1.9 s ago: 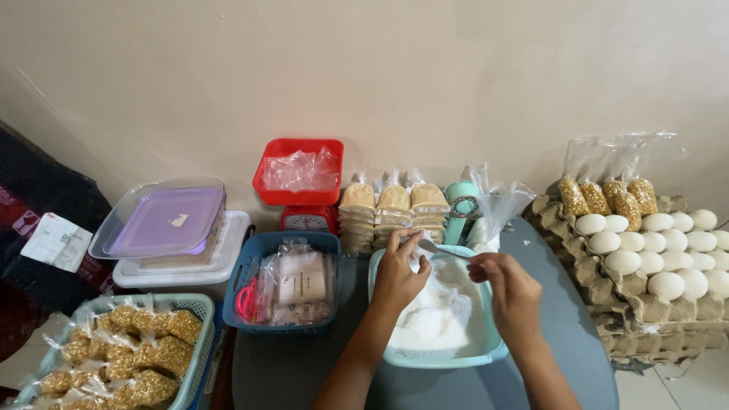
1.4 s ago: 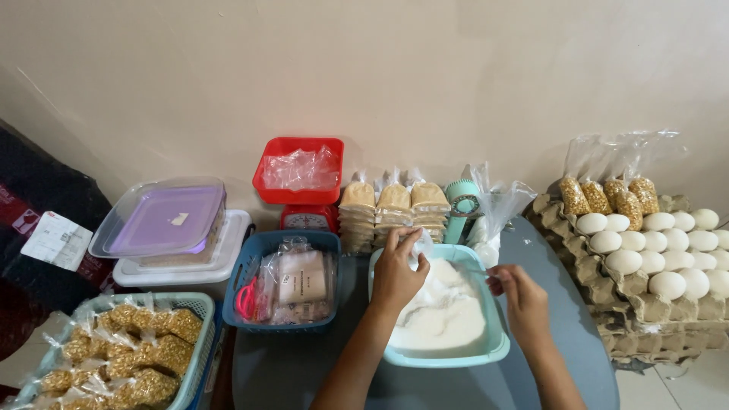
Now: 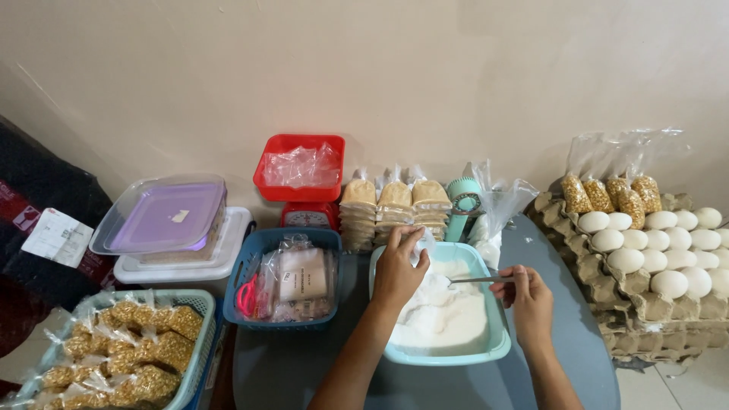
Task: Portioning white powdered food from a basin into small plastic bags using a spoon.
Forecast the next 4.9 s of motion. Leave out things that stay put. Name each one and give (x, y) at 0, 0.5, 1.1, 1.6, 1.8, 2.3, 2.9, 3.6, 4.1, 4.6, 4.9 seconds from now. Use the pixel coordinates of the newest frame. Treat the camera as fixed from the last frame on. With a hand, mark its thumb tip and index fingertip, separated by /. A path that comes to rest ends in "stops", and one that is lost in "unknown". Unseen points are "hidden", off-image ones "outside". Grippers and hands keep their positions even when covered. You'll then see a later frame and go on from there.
metal spoon: (478, 280) (478, 278) (484, 273) (485, 250) (477, 245) (443, 244) (489, 253) (476, 282) (478, 277) (483, 277) (491, 263)
right hand: (520, 266)/(502, 276) (520, 264)/(502, 275) (541, 264)/(520, 269) (548, 245)/(524, 249) (535, 235)/(512, 242) (453, 241)/(450, 247) (538, 249)/(519, 255) (503, 278)/(487, 283) (529, 268)/(509, 275) (538, 269)/(516, 273) (554, 256)/(531, 261)

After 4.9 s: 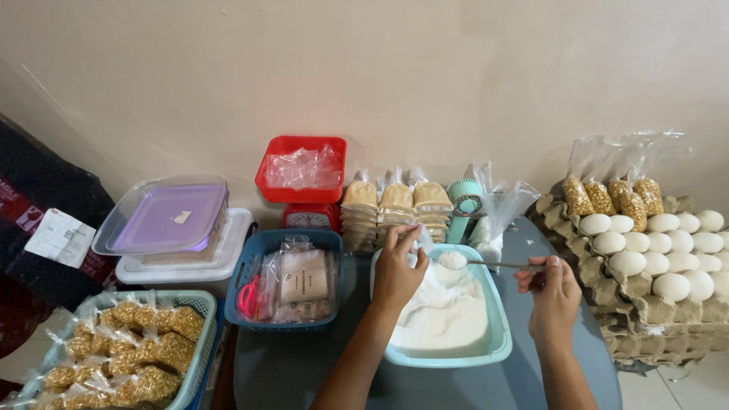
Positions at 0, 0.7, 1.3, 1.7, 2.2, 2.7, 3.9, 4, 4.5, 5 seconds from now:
metal spoon: (492, 264) (458, 239) (459, 245) (489, 268) (473, 279) (464, 277) (488, 249) (483, 242) (469, 234) (451, 245)
right hand: (555, 258)/(532, 263) (502, 227)/(485, 237) (505, 249)/(490, 249) (526, 262)/(512, 269) (503, 273)/(486, 280) (500, 266)/(482, 275) (554, 243)/(530, 247) (550, 234)/(525, 238) (522, 215)/(499, 230) (477, 242)/(468, 248)

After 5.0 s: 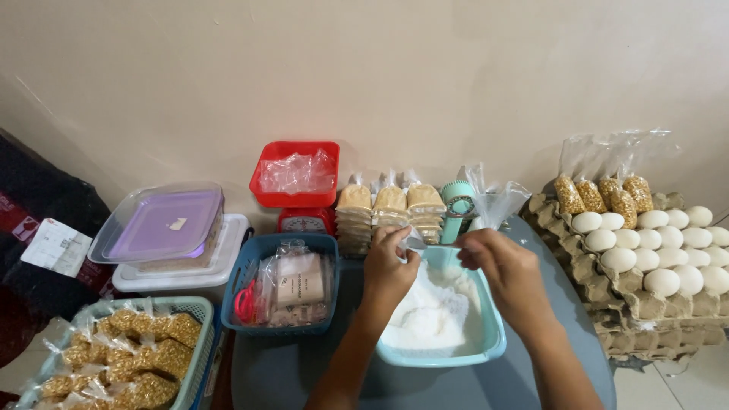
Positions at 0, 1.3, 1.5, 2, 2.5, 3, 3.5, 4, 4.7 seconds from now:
metal spoon: (442, 246) (480, 269) stops
small clear plastic bag of white powder: (412, 252) (423, 258) (422, 255) (423, 251) (426, 252) (426, 256) (420, 260) (418, 268) (418, 271)
left hand: (409, 254)/(409, 229) (413, 241)/(436, 227) (414, 236)/(430, 228) (417, 233)/(419, 223) (420, 237)/(421, 221) (413, 242)/(415, 239) (412, 245)/(407, 240) (419, 257)/(412, 248) (407, 264)/(422, 259)
right hand: (468, 242)/(459, 248) (416, 288)/(412, 268) (408, 285)/(410, 266) (414, 277)/(418, 243) (436, 235)/(430, 226) (433, 246)/(432, 227) (431, 247)/(431, 241) (430, 254)/(432, 239) (420, 260)/(424, 237)

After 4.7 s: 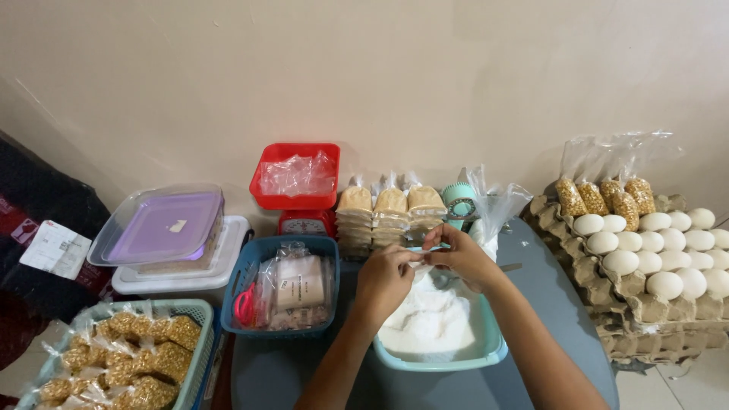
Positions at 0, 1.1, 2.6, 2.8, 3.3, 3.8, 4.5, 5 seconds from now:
metal spoon: (483, 272) (480, 272) (472, 285) (468, 287) (475, 282) (475, 258) (441, 251) (437, 257)
small clear plastic bag of white powder: (419, 273) (404, 264) (406, 262) (406, 263) (405, 263) (409, 265) (408, 269) (402, 266)
left hand: (408, 267)/(423, 262) (398, 261)/(402, 243) (400, 260)/(403, 242) (401, 261)/(403, 243) (401, 261)/(405, 244) (405, 264)/(407, 244) (410, 269)/(407, 248) (402, 264)/(403, 244)
right hand: (420, 262)/(425, 240) (512, 263)/(504, 267) (509, 274)/(492, 279) (505, 275)/(488, 280) (528, 274)/(509, 278) (537, 247)/(516, 250) (479, 231)/(467, 244) (464, 261)/(451, 263)

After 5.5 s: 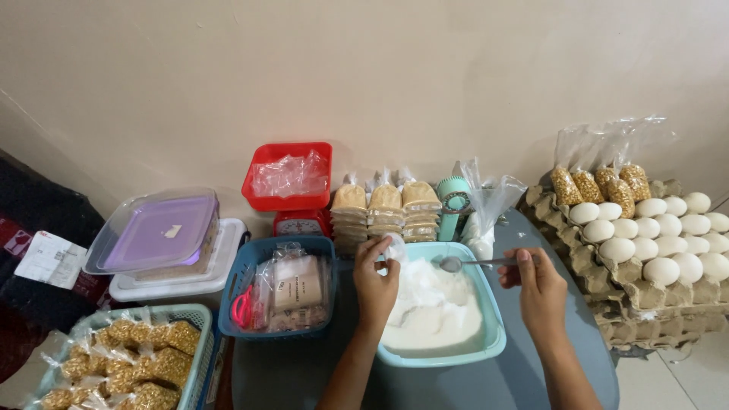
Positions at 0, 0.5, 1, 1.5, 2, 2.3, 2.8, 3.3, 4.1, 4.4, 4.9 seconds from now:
small clear plastic bag of white powder: (393, 256) (397, 260) (425, 249) (426, 254) (420, 264) (420, 269) (399, 253) (413, 266) (409, 270) (409, 266) (391, 256)
left hand: (391, 258)/(392, 238) (388, 257)/(393, 240) (409, 230)/(410, 218) (436, 246)/(440, 254) (403, 237)/(408, 238) (401, 256)/(405, 243) (397, 244)/(404, 228) (404, 254)/(414, 239) (407, 255)/(397, 250) (397, 256)/(408, 249) (385, 254)/(392, 235)
right hand: (525, 251)/(509, 259) (491, 270)/(508, 250) (412, 275)/(411, 264) (419, 281)/(420, 277) (419, 287)/(417, 285) (419, 293)/(417, 291) (431, 252)/(430, 237) (421, 240)/(418, 242) (417, 253)/(421, 236) (416, 255)/(422, 235) (485, 249)/(498, 240)

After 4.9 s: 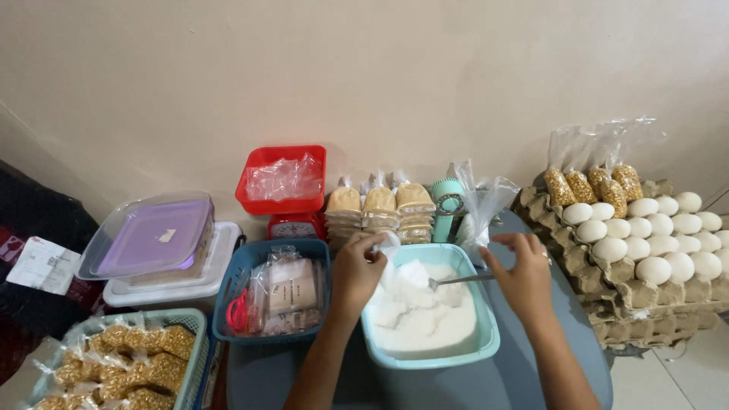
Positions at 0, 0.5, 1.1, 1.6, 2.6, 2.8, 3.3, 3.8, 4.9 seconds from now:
metal spoon: (467, 279) (466, 281) (471, 272) (443, 277) (455, 273) (457, 273) (455, 250) (429, 236) (399, 243)
small clear plastic bag of white powder: (386, 257) (358, 244) (371, 247) (371, 249) (379, 254) (379, 254) (380, 253) (382, 252) (374, 247)
left hand: (381, 255)/(387, 237) (351, 239)/(362, 220) (369, 251)/(373, 233) (374, 258)/(372, 233) (377, 258)/(382, 237) (378, 258)/(383, 236) (381, 257)/(383, 236) (385, 257)/(384, 234) (376, 255)/(377, 230)
right hand: (479, 250)/(492, 241) (482, 261)/(485, 262) (509, 257)/(492, 264) (467, 270)/(453, 271) (494, 259)/(475, 266) (503, 257)/(484, 263) (514, 236)/(493, 240) (483, 217)/(461, 224) (428, 237)/(417, 243)

